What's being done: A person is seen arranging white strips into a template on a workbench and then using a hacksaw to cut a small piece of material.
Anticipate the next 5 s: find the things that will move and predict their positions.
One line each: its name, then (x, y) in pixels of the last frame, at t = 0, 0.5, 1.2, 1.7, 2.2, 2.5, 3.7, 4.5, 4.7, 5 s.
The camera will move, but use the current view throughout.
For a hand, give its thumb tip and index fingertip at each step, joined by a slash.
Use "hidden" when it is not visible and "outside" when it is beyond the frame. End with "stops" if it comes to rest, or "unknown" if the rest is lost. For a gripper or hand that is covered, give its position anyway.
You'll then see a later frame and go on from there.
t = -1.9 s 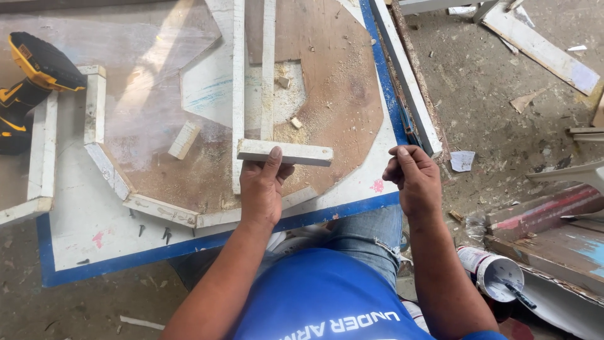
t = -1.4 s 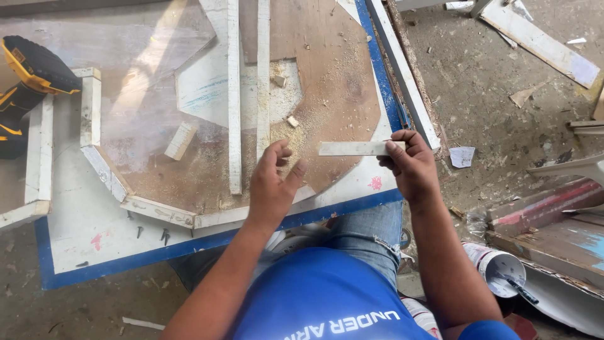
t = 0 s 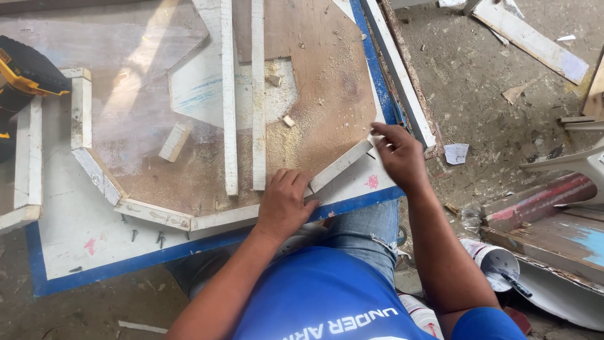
left hand: (315, 203)/(310, 177) (321, 198)/(305, 161) (316, 185)/(302, 153) (309, 204)/(302, 182) (308, 203)/(302, 182) (286, 185)/(274, 167) (226, 173)/(217, 158) stops
right hand: (377, 140)/(372, 124) (354, 159)/(340, 149) (345, 163)/(333, 155) (348, 168)/(335, 163) (344, 176)/(330, 159) (354, 172)/(345, 153) stops

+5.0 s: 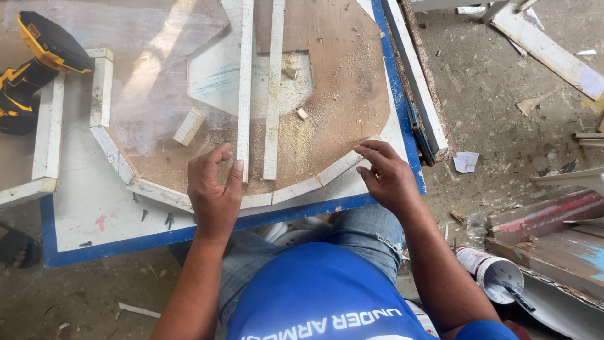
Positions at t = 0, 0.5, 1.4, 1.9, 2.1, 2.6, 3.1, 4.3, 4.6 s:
short white wooden strip: (346, 163) (346, 163) (346, 163) (346, 163) (346, 163) (346, 163) (347, 162) (346, 145) (346, 148)
left hand: (237, 161)/(230, 147) (237, 162)/(230, 148) (240, 165)/(233, 150) (241, 165)/(234, 150) (242, 165)/(234, 149) (242, 166)/(234, 150) (280, 180)/(279, 167) (315, 198)/(310, 175) (314, 196)/(310, 176)
right hand: (361, 167)/(354, 150) (362, 168)/(355, 151) (359, 169)/(352, 151) (358, 169)/(352, 152) (357, 169)/(351, 152) (357, 169)/(351, 152) (353, 170)/(342, 153) (342, 154)/(335, 145) (345, 153)/(335, 150)

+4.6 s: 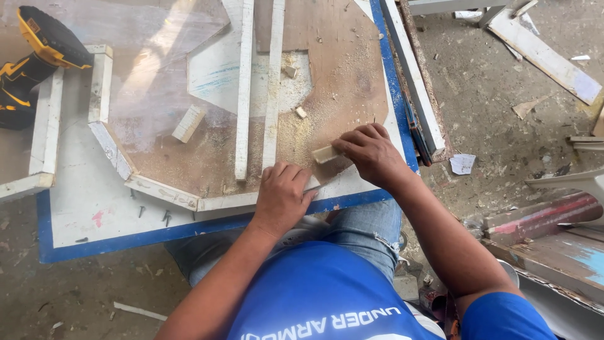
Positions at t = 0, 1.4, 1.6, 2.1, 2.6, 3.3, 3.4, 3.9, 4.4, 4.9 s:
short white wooden strip: (344, 146) (346, 161) stops
left hand: (313, 193)/(309, 173) (317, 188)/(311, 173) (318, 189)/(311, 173) (318, 185)/(311, 173) (321, 189)/(314, 171) (325, 183)/(320, 170) (324, 183)/(318, 170) (325, 184)/(322, 158) (321, 184)/(321, 152) (323, 189)/(322, 153)
right hand: (343, 151)/(334, 148) (345, 171)/(332, 167) (345, 171)/(333, 166) (344, 169)/(332, 166) (343, 169)/(332, 166) (389, 151)/(378, 130) (388, 153)/(379, 130) (379, 154)/(371, 134) stops

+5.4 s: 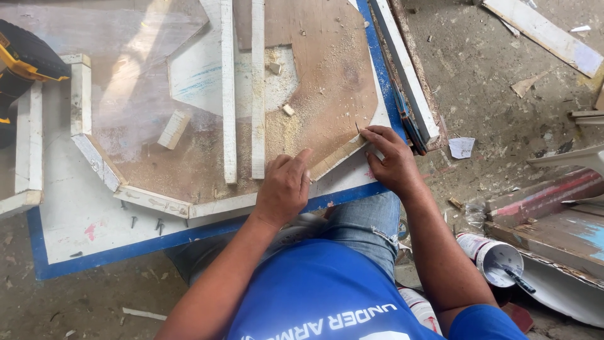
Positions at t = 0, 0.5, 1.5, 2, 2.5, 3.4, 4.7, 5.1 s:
left hand: (305, 171)/(310, 150) (302, 168)/(309, 148) (313, 183)/(311, 152) (313, 183)/(312, 151) (313, 192)/(311, 154) (264, 207)/(255, 188) stops
right hand: (369, 151)/(362, 131) (370, 151)/(362, 130) (370, 149)/(362, 124) (369, 151)/(362, 126) (369, 150)/(363, 126) (307, 188)/(305, 167) stops

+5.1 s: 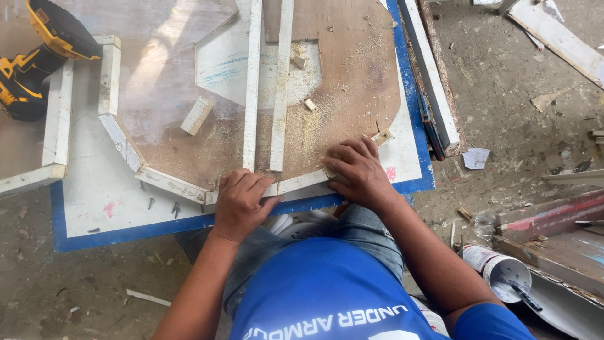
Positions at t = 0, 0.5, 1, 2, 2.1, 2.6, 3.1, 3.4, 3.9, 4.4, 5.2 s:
left hand: (278, 197)/(270, 181) (287, 197)/(273, 172) (175, 191)/(152, 177) (151, 193)/(118, 180) (151, 192)/(118, 179) (153, 197)/(128, 178) (216, 211)/(164, 196) (215, 208)/(167, 193) (213, 207)/(181, 206) (212, 206)/(185, 204) (214, 207)/(180, 202)
right hand: (325, 182)/(323, 163) (342, 181)/(345, 149) (419, 153)/(408, 142) (414, 151)/(402, 142) (413, 151)/(402, 143) (413, 150)/(402, 142) (411, 151)/(401, 144) (411, 151)/(401, 143) (405, 153)/(399, 144) (264, 205)/(263, 186) (268, 201)/(267, 182)

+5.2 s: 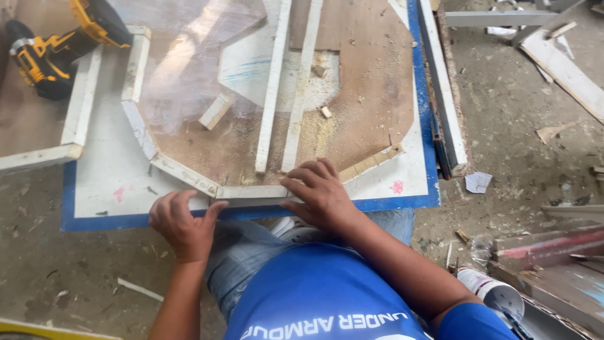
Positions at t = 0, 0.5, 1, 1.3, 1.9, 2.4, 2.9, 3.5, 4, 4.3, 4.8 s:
short white wooden strip: (370, 164) (370, 164) (370, 164) (374, 164) (383, 161) (389, 157) (389, 160) (377, 164) stops
hand saw with blue and black handle: (434, 118) (434, 118) (434, 118) (434, 118) (443, 110) (453, 115) (470, 111) (465, 151) (461, 144) (457, 141) (454, 142)
left hand: (224, 202)/(192, 194) (326, 202)/(320, 177) (342, 191)/(342, 169) (342, 187)/(342, 169) (380, 192)/(370, 165) (388, 145)/(382, 146) (390, 152)/(388, 152) (372, 136)/(372, 135) (363, 139)/(358, 148) (361, 145)/(363, 138) (358, 129)/(356, 118)
right hand: (279, 202)/(281, 183) (358, 182)/(355, 162) (424, 145)/(416, 133) (407, 154)/(407, 141) (438, 147)/(447, 130) (441, 147)/(451, 137) (486, 153)/(481, 151) (450, 209)/(463, 188) (441, 197)/(456, 177) stops

